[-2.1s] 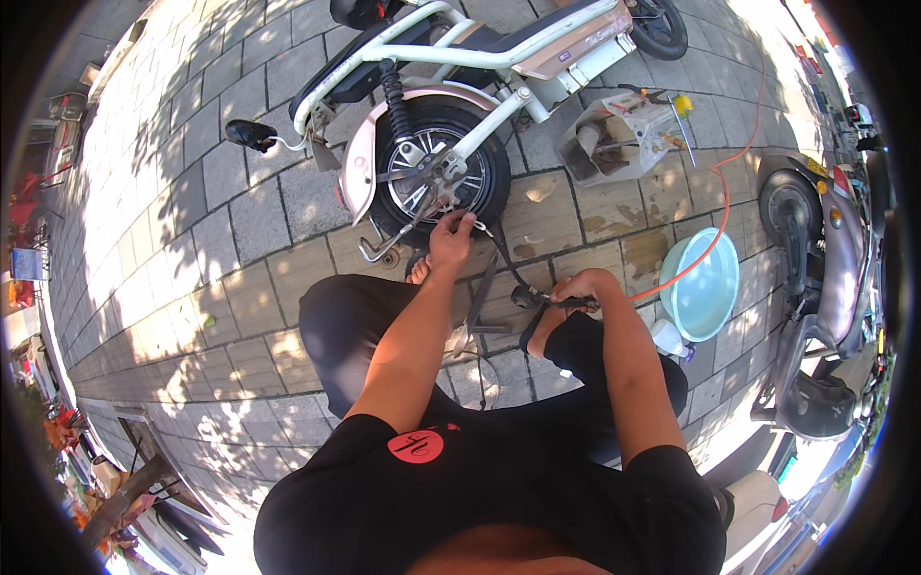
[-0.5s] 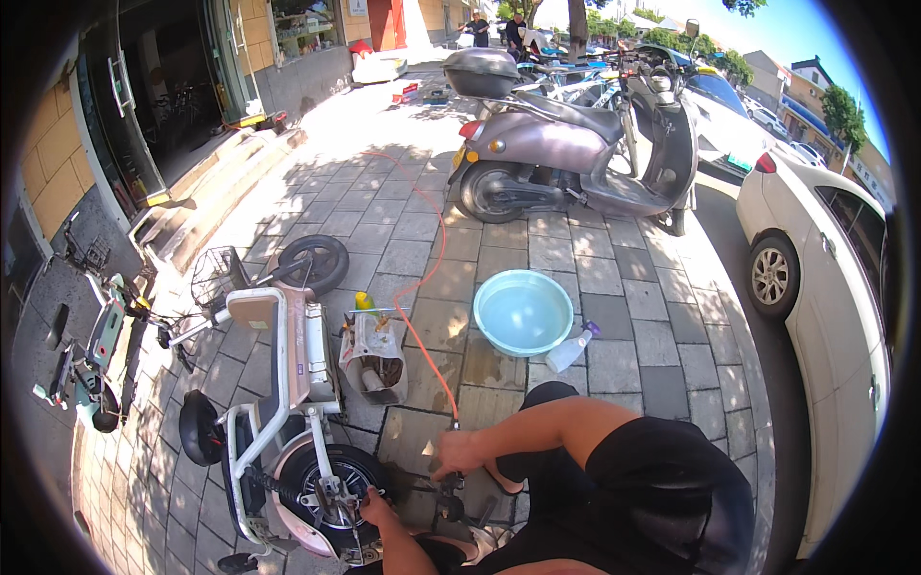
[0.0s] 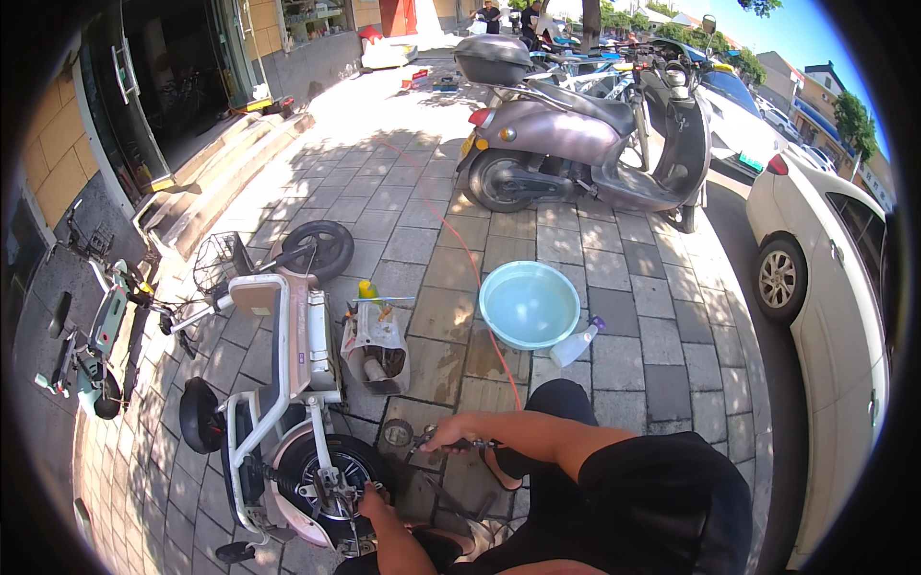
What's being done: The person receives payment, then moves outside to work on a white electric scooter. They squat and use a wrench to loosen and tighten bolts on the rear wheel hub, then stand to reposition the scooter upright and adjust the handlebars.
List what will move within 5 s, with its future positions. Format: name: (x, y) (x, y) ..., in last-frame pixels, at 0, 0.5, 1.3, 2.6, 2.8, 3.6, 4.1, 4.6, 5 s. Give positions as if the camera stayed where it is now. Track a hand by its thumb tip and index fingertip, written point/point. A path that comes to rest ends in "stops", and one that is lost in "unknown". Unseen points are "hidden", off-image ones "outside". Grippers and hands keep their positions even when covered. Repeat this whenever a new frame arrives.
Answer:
left hand: (366, 484)/(369, 486) (371, 481)/(376, 483) (372, 479)/(377, 482) (372, 481)/(378, 484) (373, 481)/(377, 484) (374, 481)/(378, 483) (373, 480)/(377, 483) (373, 480)/(377, 483) (383, 475)/(373, 485)
right hand: (421, 453)/(436, 457) (430, 437)/(443, 446) (442, 440)/(450, 441) stops

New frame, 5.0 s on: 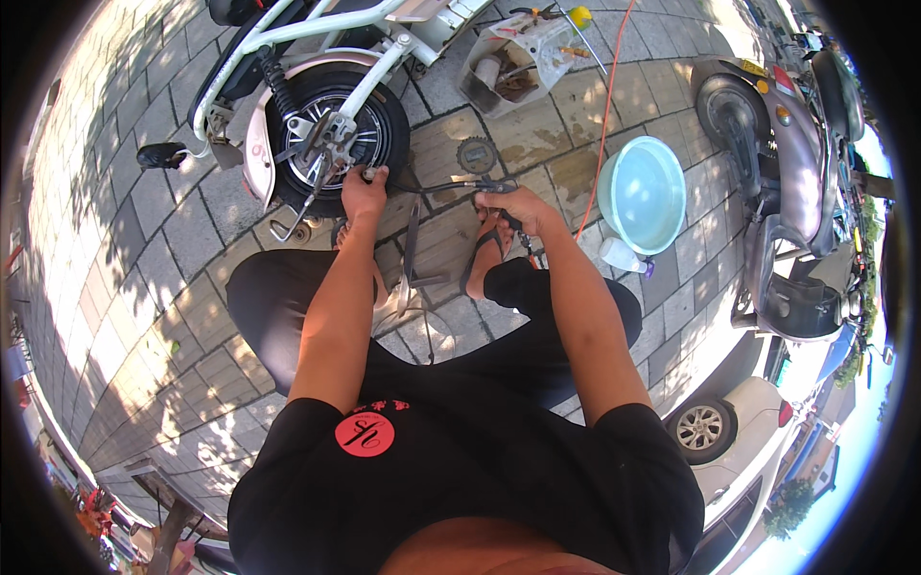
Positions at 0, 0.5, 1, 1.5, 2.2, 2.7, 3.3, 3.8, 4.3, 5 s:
tire inflator with gauge and orange hose: (484, 184) (478, 183) (468, 199) (519, 171) (561, 185) (523, 179) stops
left hand: (385, 169)/(363, 168) (380, 178)/(361, 170) (361, 176)/(360, 176) (388, 190)/(389, 193) (380, 199)/(362, 184) (376, 202)/(360, 180) (270, 102)/(258, 90) (255, 90)/(244, 80) (242, 80)/(242, 72) (249, 77)/(247, 68)
right hand: (478, 200)/(479, 206) (476, 195)/(482, 207) (472, 208)/(480, 202) (527, 188)/(536, 183) (544, 197)/(546, 201) (465, 177)/(466, 182) (512, 424)/(466, 401) (478, 396)/(414, 383) (392, 226)/(376, 212) (398, 175)/(398, 168)

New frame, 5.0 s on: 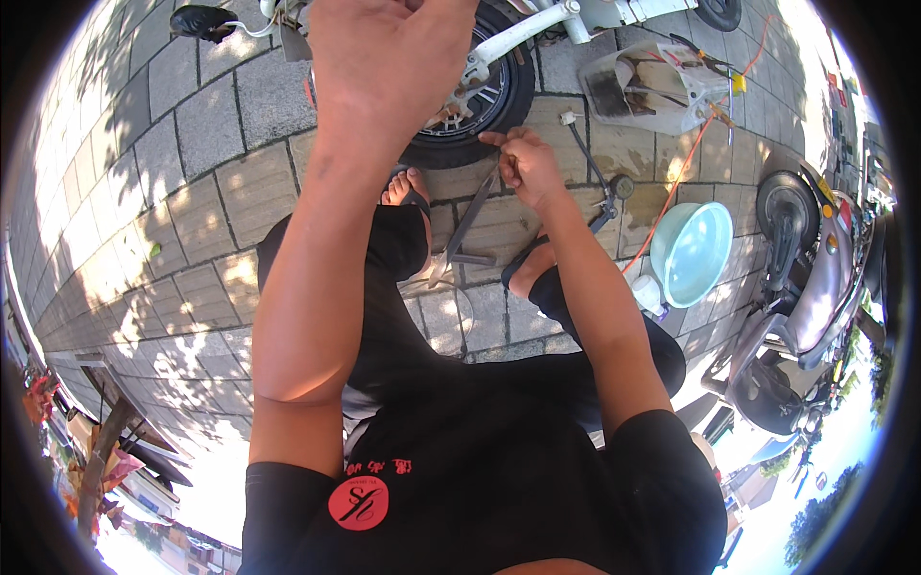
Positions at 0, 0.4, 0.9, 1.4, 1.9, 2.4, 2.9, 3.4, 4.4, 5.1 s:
left hand: outside outside outside outside outside (636, 382)/(656, 372) (667, 393)/(685, 367) (655, 389)/(675, 362) (508, 217)/(506, 140) (309, 37)/(290, 9)
right hand: (507, 148)/(509, 140) (494, 143)/(494, 136) (482, 172)/(478, 155) (473, 197)/(467, 180) (473, 251)/(473, 235) (493, 260)/(487, 240) (512, 275)/(514, 255) (490, 296)/(494, 274) (442, 310)/(434, 297) (434, 300)/(436, 290)

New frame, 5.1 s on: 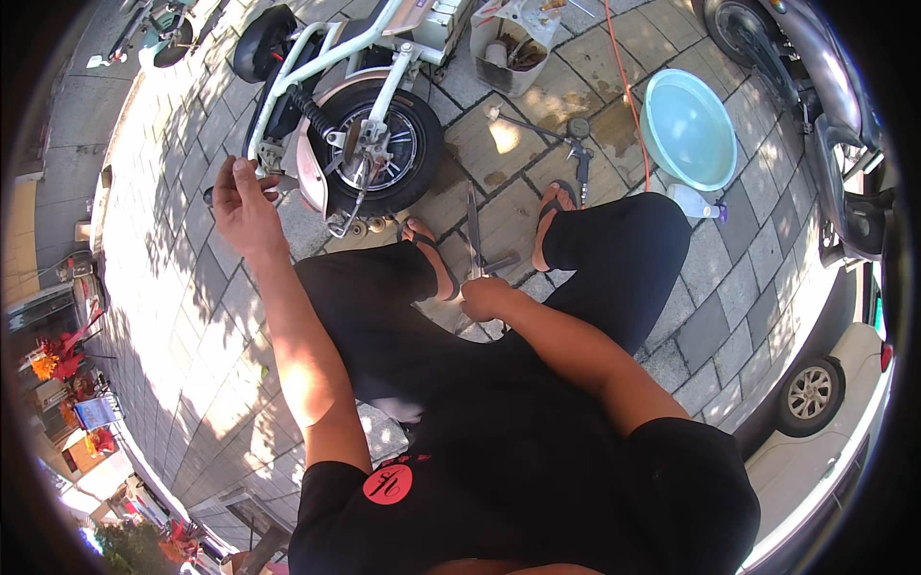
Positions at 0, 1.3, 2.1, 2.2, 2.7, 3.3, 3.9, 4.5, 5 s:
left hand: (244, 157)/(242, 154) (242, 164)/(239, 160) (217, 231)/(219, 219) (247, 274)/(248, 264) (363, 334)/(373, 330) (199, 288)/(207, 254) (212, 240)/(216, 221) (215, 222)/(223, 201) (289, 197)/(288, 187)
right hand: (469, 306)/(473, 300) (474, 300)/(480, 293) (444, 228)/(445, 218) (434, 220)/(432, 207) (417, 213)/(416, 198) (447, 167)/(443, 142) (411, 218)/(409, 215) (450, 205)/(452, 197) (451, 220)/(452, 204)

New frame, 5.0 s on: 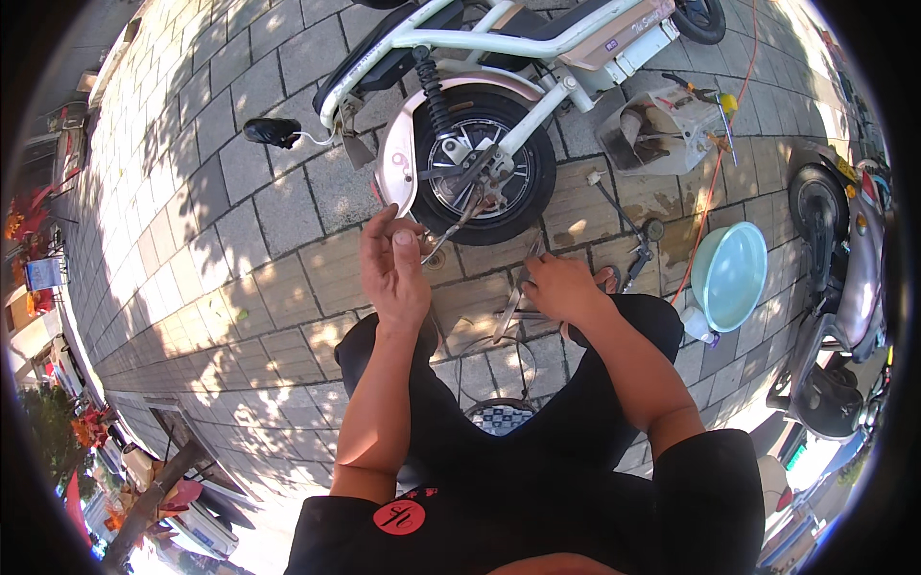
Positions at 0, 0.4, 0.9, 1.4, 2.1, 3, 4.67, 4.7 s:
white electric scooter: (521, 60) (521, 60) (521, 60) (521, 60) (521, 60) (470, 23) outside outside
left hand: (398, 235)/(389, 208) (277, 422)/(293, 418) (204, 412)/(220, 411) (92, 244)/(107, 253) outside outside outside outside
right hand: (528, 289)/(532, 270) (517, 377)/(526, 359) (487, 250)/(500, 260) (366, 187)/(372, 218) (263, 229)/(268, 230) (292, 154)/(298, 159) (223, 170)/(218, 157) (208, 196)/(213, 181)

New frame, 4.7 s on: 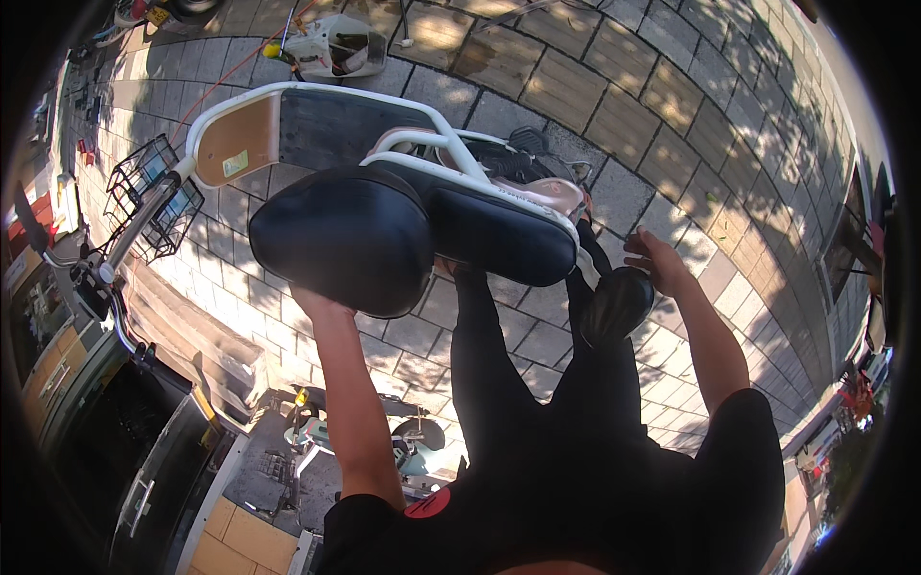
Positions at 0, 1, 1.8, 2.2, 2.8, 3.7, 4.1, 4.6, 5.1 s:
white electric scooter: (377, 181) (320, 144) (295, 144) (274, 144) (245, 172) (300, 206) (385, 195) (529, 216) (622, 200)
left hand: (293, 253)/(313, 233) (300, 179)/(326, 151) (126, 262)/(141, 280) (141, 260)/(146, 273) (135, 304)/(137, 316) (134, 359)/(129, 364) (163, 389)/(147, 375) (220, 437)/(204, 428) (282, 477)/(256, 461)
right hand: (635, 239)/(628, 254) (650, 221)/(686, 227) (639, 213)/(679, 217) (615, 197)/(663, 199) (572, 175)/(628, 162) (618, 231)/(665, 222) (678, 223)/(716, 210) (752, 224)/(778, 213) (797, 213)/(808, 200)

